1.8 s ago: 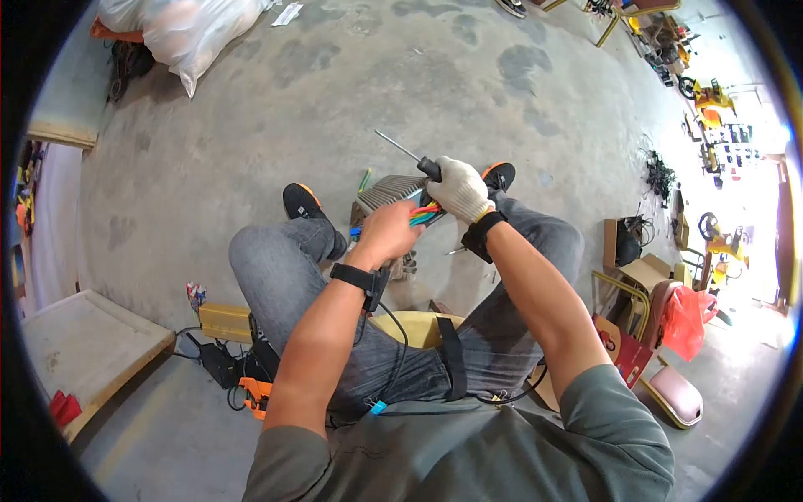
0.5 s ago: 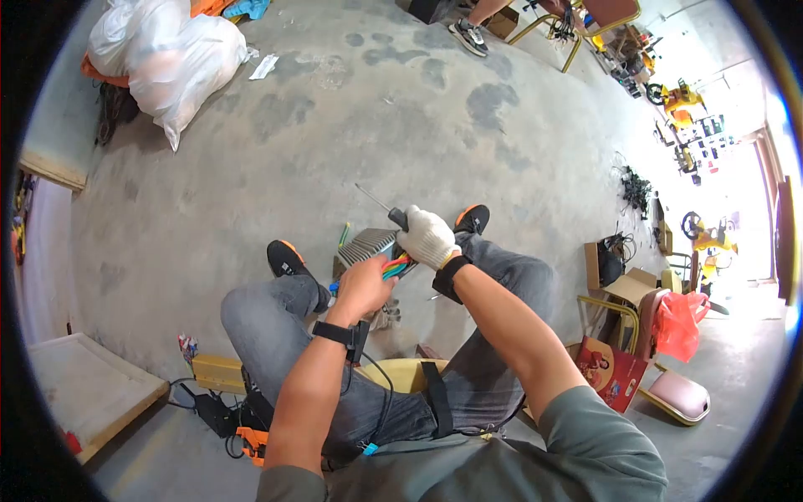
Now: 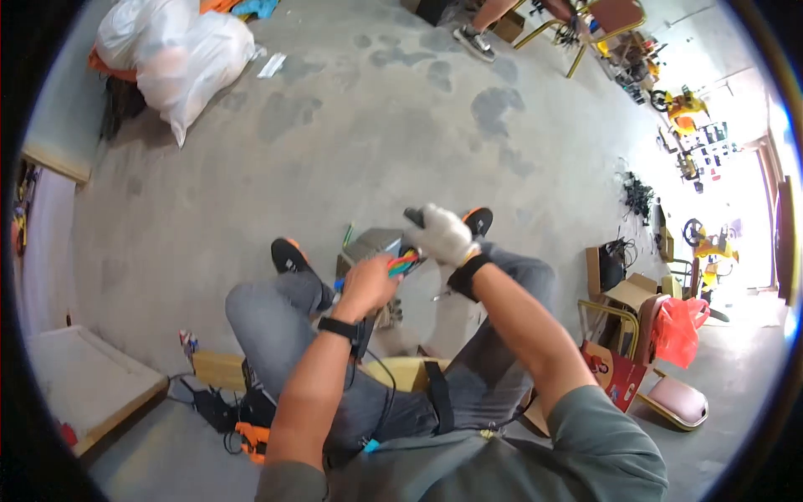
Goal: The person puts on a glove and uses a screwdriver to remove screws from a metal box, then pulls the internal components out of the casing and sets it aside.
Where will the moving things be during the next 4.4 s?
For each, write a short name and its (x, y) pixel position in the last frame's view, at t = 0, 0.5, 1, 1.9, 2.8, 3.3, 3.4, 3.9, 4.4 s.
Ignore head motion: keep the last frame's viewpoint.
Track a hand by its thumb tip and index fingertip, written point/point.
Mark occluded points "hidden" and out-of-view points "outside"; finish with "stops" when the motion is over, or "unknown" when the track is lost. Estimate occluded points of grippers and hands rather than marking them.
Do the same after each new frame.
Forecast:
black and red screwdriver: (412, 215) (450, 231) (450, 238) (444, 239) (461, 230) (448, 234) stops
finned metal box with colored wires: (374, 250) (378, 251) (377, 251) (378, 251) (400, 252) (397, 250) (391, 250) stops
right hand: (414, 227)/(425, 224) (471, 240)/(472, 221) (472, 244)/(473, 225) (467, 240)/(472, 221) (459, 237)/(462, 220) (460, 231)/(460, 222) (464, 233)/(460, 220) stops

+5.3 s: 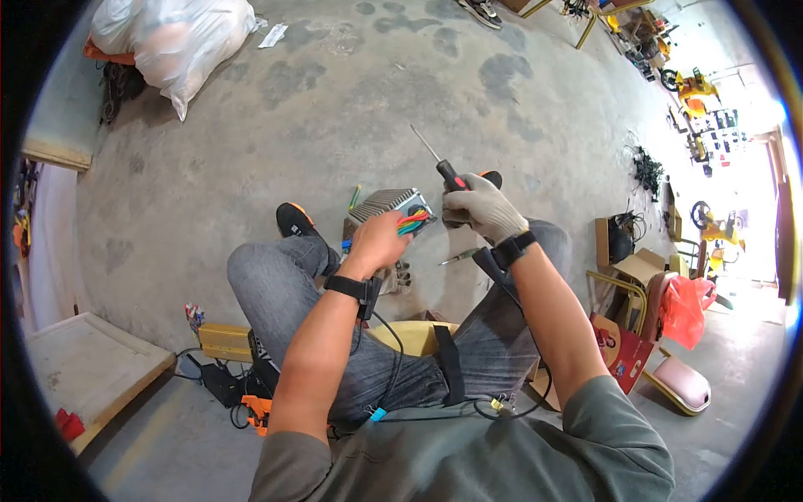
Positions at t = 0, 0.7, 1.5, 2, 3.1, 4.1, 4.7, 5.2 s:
black and red screwdriver: (444, 167) (427, 163) (427, 185) (416, 186) (442, 174) (481, 184) (424, 184) (425, 195)
finned metal box with colored wires: (393, 207) (377, 208) (367, 213) (405, 208) (405, 208) (402, 205) (389, 206) (381, 217)
left hand: (411, 238)/(402, 226) (411, 238)/(401, 223) (400, 239)/(400, 230) (412, 238)/(399, 223) (411, 237)/(398, 223) (409, 235)/(398, 226) (413, 238)/(400, 227) (423, 252)/(416, 247)
right hand: (446, 196)/(447, 194) (430, 179)/(425, 167) (415, 193)/(431, 193) (426, 197)/(426, 195) (442, 183)/(439, 176) (470, 195)/(472, 201) (414, 196)/(411, 191) (415, 209)/(409, 199)

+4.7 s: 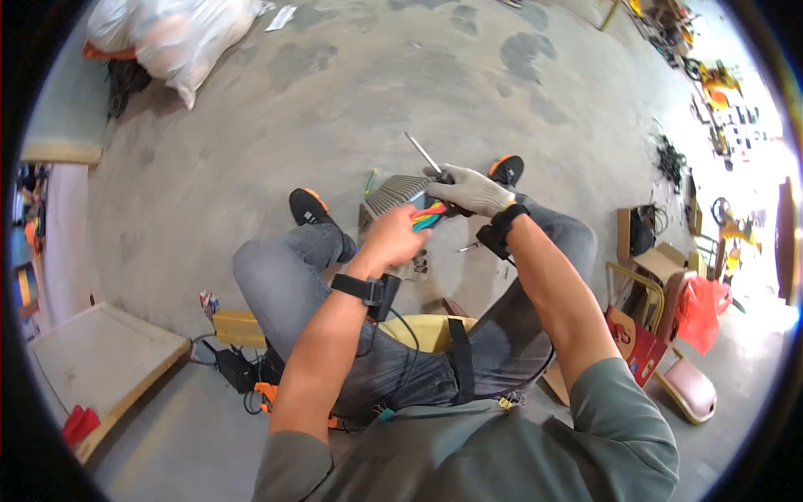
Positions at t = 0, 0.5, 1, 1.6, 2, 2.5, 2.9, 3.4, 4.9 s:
black and red screwdriver: (440, 173) (442, 185) (466, 220) (452, 229) (443, 234) (439, 259) (420, 264) (426, 266) (423, 207)
finned metal box with colored wires: (403, 197) (395, 208) (384, 213) (395, 212) (378, 212) (384, 227) (367, 235) (386, 240) (412, 244)
left hand: (428, 232)/(415, 220) (438, 247)/(432, 241) (438, 229)/(435, 228) (433, 254)/(436, 247) (429, 236)/(392, 226) (432, 260)/(404, 272) (397, 283)/(389, 277) (408, 275)/(389, 268) (408, 273)/(407, 266)
right hand: (429, 187)/(428, 180) (430, 201)/(425, 189) (448, 227)/(440, 225) (429, 249)/(418, 251) (428, 232)/(418, 236) (415, 255)/(403, 258) (396, 264)/(382, 268) (408, 258)/(382, 263) (416, 219)/(420, 201)

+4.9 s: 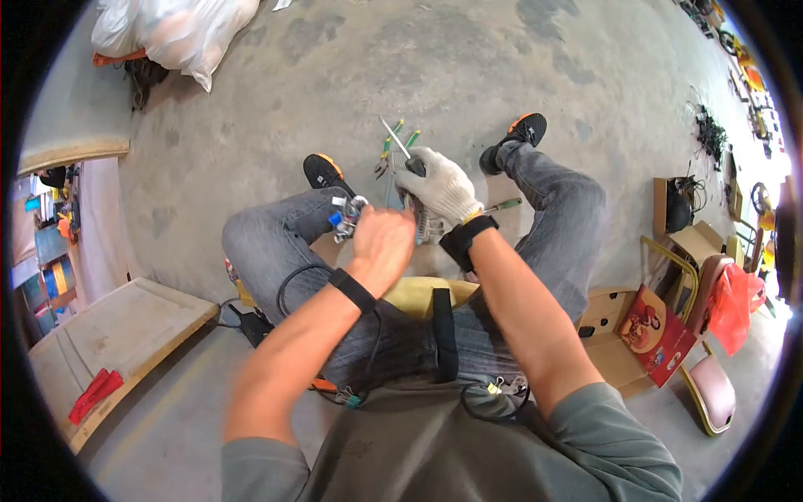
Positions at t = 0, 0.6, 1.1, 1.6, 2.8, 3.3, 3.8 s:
black and red screwdriver: (413, 162) (400, 158) (439, 147) (458, 195) (446, 191) (443, 188) hidden
left hand: (396, 231)/(396, 224) (372, 235)/(370, 231) (373, 232)/(366, 223) (401, 232)/(402, 224) (419, 229)/(410, 222) (427, 234)/(413, 217) (425, 236)/(411, 218)
right hand: (403, 174)/(411, 157) (394, 168)/(411, 166) (443, 170)/(441, 164) (479, 217)/(480, 188) (463, 208)/(471, 182) (450, 198)/(471, 188) (452, 196)/(461, 179)

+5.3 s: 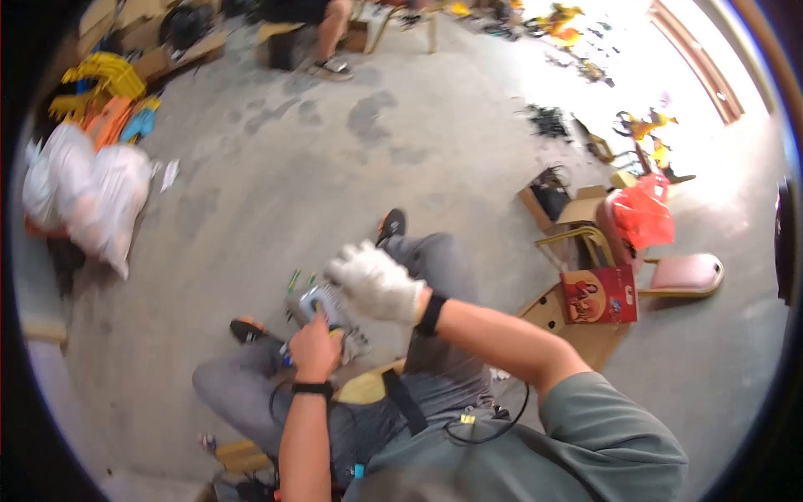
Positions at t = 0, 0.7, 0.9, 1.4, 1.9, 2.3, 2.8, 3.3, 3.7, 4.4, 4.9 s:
black and red screwdriver: (329, 275) (328, 281) (324, 282) (328, 278) (329, 279) (329, 277) (321, 280) (317, 280) (319, 280) (321, 277) (340, 260)
finned metal box with colored wires: (316, 307) (306, 312) stops
right hand: (349, 291)/(338, 276) (341, 276)/(336, 271) (331, 274)/(328, 269) (345, 274)/(339, 263) (344, 279)/(336, 268) (343, 277)/(336, 260) (332, 280)/(322, 260) (331, 275)/(324, 263) (333, 273)/(325, 259) (338, 272)/(329, 257) (356, 253)/(356, 238)

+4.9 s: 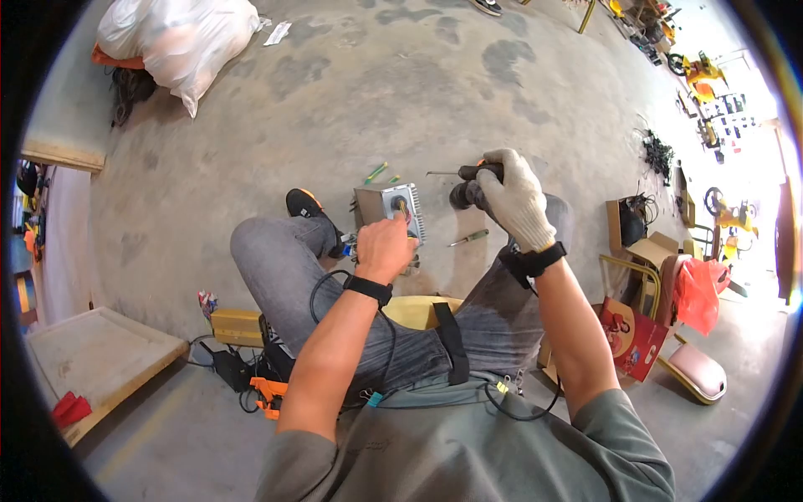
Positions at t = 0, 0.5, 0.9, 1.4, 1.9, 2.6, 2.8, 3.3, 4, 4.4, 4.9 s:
black and red screwdriver: (467, 173) (453, 188) (483, 164) (330, 289) (377, 233) (459, 170) (434, 182) (398, 190) (400, 188) (400, 188) (389, 196)
finned metal box with colored wires: (389, 206) (393, 205) (394, 205) (387, 207) (362, 205) (375, 204) stops
right hand: (488, 175)/(492, 160) (464, 190)/(476, 181) (507, 169)/(508, 167) (500, 235)/(475, 185) (549, 273)/(538, 245) (485, 182)/(483, 166) (455, 190)/(455, 171) (415, 196)/(412, 179) (410, 196)/(410, 180) (408, 196)/(411, 180) (404, 210)/(401, 190)

